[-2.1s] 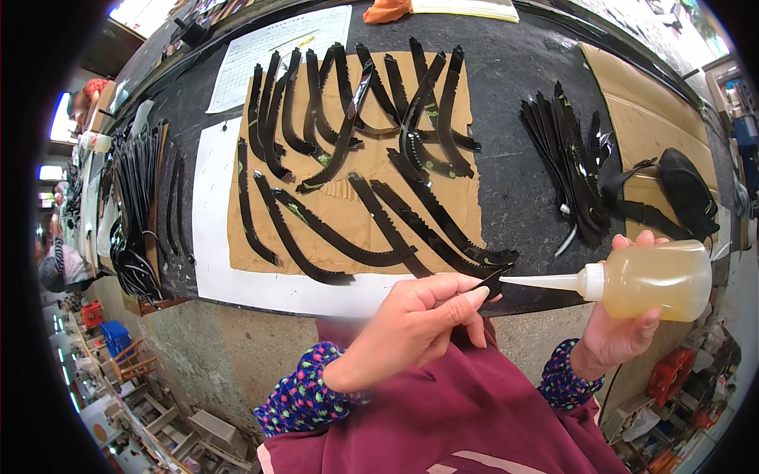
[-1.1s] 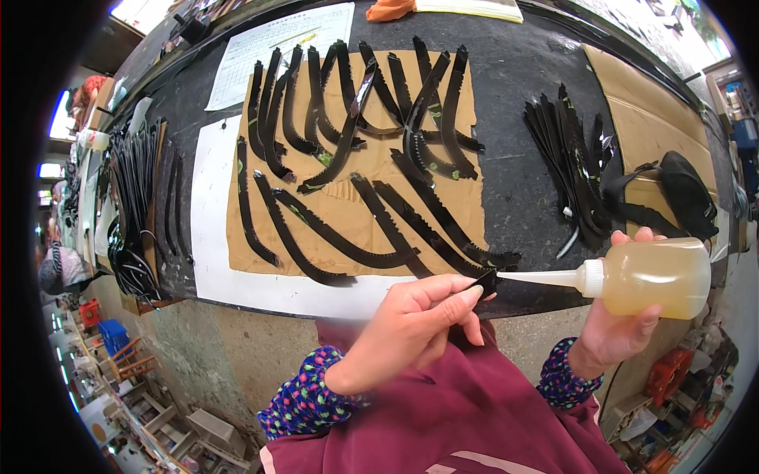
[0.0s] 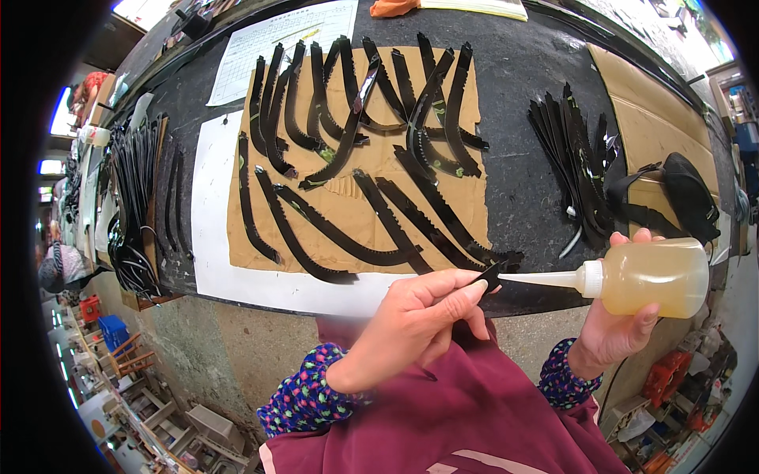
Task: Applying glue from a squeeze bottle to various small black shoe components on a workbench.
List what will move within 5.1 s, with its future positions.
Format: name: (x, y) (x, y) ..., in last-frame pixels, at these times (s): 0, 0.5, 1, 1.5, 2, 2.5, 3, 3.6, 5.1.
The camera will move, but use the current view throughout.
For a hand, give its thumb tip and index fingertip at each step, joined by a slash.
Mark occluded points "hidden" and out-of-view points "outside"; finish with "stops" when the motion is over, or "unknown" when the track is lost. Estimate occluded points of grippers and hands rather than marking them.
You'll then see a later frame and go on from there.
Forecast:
glue squeeze bottle: (645, 277) (644, 280) (640, 281) (643, 279) (638, 272) (633, 260) (634, 261) (674, 292) (669, 306)
curved black shoe strip: (482, 288) (481, 288) (478, 288) (444, 319) (440, 325) (425, 320) (369, 257) (368, 221) (368, 221)
left hand: (472, 285)/(490, 291) (471, 285)/(489, 291) (472, 283)/(488, 289) (467, 274)/(487, 285) (468, 279)/(488, 289) (438, 279)/(463, 287) (347, 226)/(326, 201) (515, 222)/(516, 188) (561, 157)/(538, 104)
right hand: (652, 306)/(661, 231) (652, 310)/(658, 236) (648, 312)/(654, 239) (652, 307)/(652, 240) (649, 296)/(653, 236) (643, 274)/(651, 231) (645, 275)/(649, 234) (683, 304)/(688, 276) (679, 316)/(681, 290)

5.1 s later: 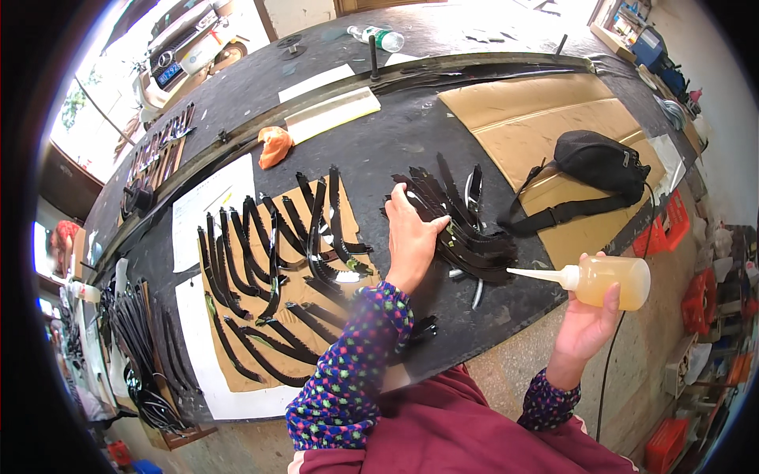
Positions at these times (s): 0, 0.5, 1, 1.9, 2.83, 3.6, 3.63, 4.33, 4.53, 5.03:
glue squeeze bottle: (606, 282) (599, 280) (595, 280) (606, 277) (456, 323) (462, 322) (462, 321) (462, 307) (456, 309) (451, 310)
curved black shoe strip: hidden hidden (430, 230) (409, 388) (349, 391) (350, 394) (350, 394) (346, 397) stops
left hand: (441, 218)/(402, 187) (434, 216)/(398, 189) (422, 206)/(399, 196) (416, 370)/(417, 358) (347, 378)/(356, 375) stops
right hand: (618, 287)/(616, 258) (611, 284)/(613, 256) (608, 285)/(607, 256) (624, 289)/(614, 245) (448, 364)/(465, 255) (457, 362)/(470, 254) (457, 360)/(471, 254) (454, 343)/(467, 252) (449, 345)/(463, 249) (441, 345)/(461, 247)

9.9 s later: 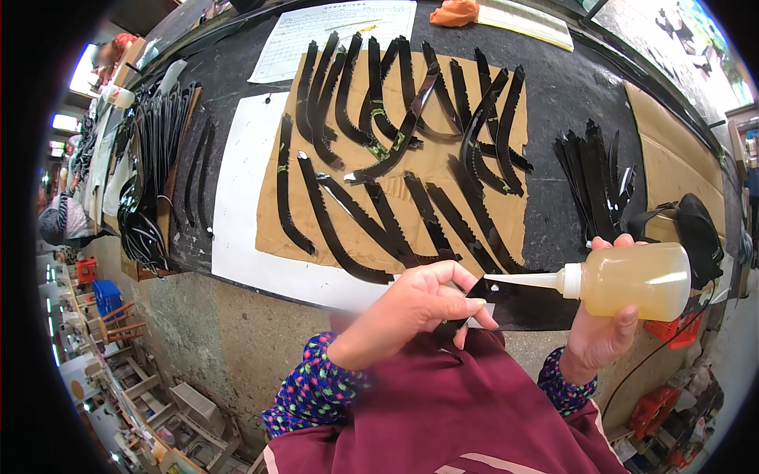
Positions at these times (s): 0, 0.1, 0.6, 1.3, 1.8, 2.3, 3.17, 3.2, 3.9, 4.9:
curved black shoe strip: (448, 327) (448, 327) (446, 326) (444, 323) (445, 322) (446, 321) (444, 323) (444, 322) (446, 324) (287, 300)
left hand: (478, 297)/(476, 293) (481, 300)/(477, 294) (477, 297)/(476, 291) (470, 290)/(470, 287) (470, 289)/(472, 285) (470, 288)/(469, 282) (470, 286)/(467, 286) (470, 287)/(467, 285) (473, 292)/(468, 289) (278, 216)/(281, 217)

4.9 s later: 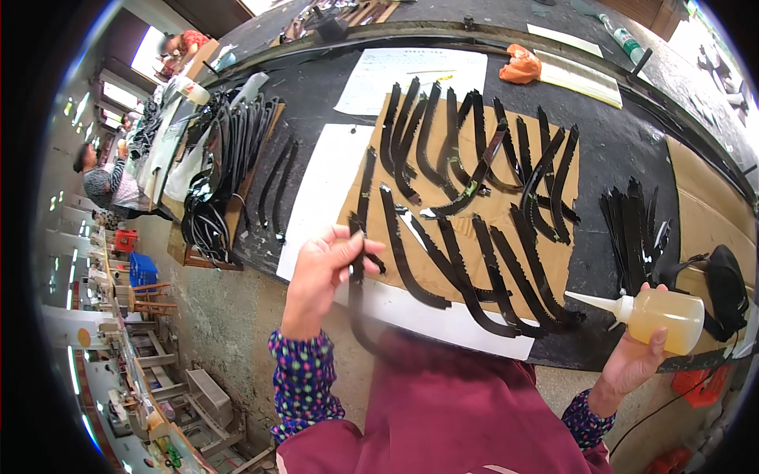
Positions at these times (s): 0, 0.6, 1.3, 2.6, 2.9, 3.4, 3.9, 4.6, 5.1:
glue squeeze bottle: (661, 320) (673, 328) (682, 377) (682, 360) (686, 358) (678, 348) (668, 340) (661, 337) (659, 338)
curved black shoe strip: (357, 306) (354, 244) stops
curved black shoe strip: hidden hidden hidden (609, 268) (580, 308) (545, 352) (526, 345) stops
left hand: (359, 234)/(360, 236) (336, 195)/(318, 181) (623, 231)/(613, 197) (606, 231)/(601, 211) (597, 270)/(598, 230) (575, 323)/(576, 308) (554, 303)/(558, 307) (552, 315)/(553, 315) (552, 315)/(553, 316)
right hand: (664, 328)/(676, 298) (676, 338)/(690, 310) (685, 383)/(696, 367) (686, 380)/(694, 340) (691, 386)/(699, 328) (679, 375)/(694, 315) (666, 361)/(686, 306) (657, 357)/(680, 302) (655, 356)/(678, 305)

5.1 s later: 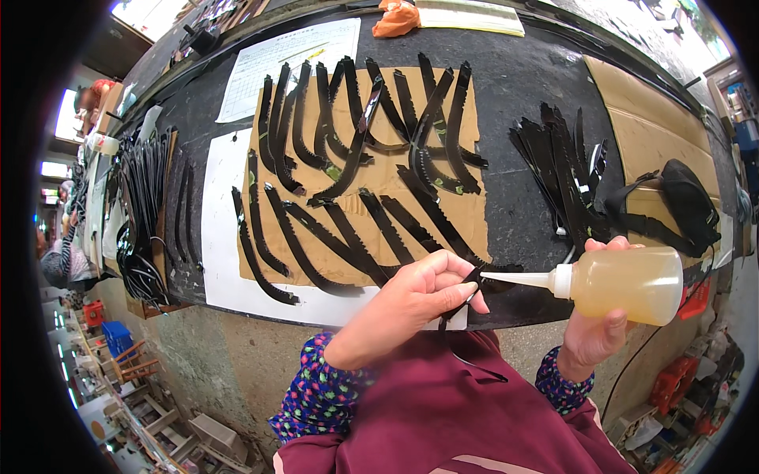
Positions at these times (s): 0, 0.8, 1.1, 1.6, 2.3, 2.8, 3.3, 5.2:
right hand: (616, 311)/(636, 239) (627, 305)/(640, 242) (618, 302)/(634, 235) (615, 299)/(633, 234) (614, 301)/(633, 236) (612, 304)/(628, 236) (615, 306)/(631, 238) (621, 291)/(638, 234)

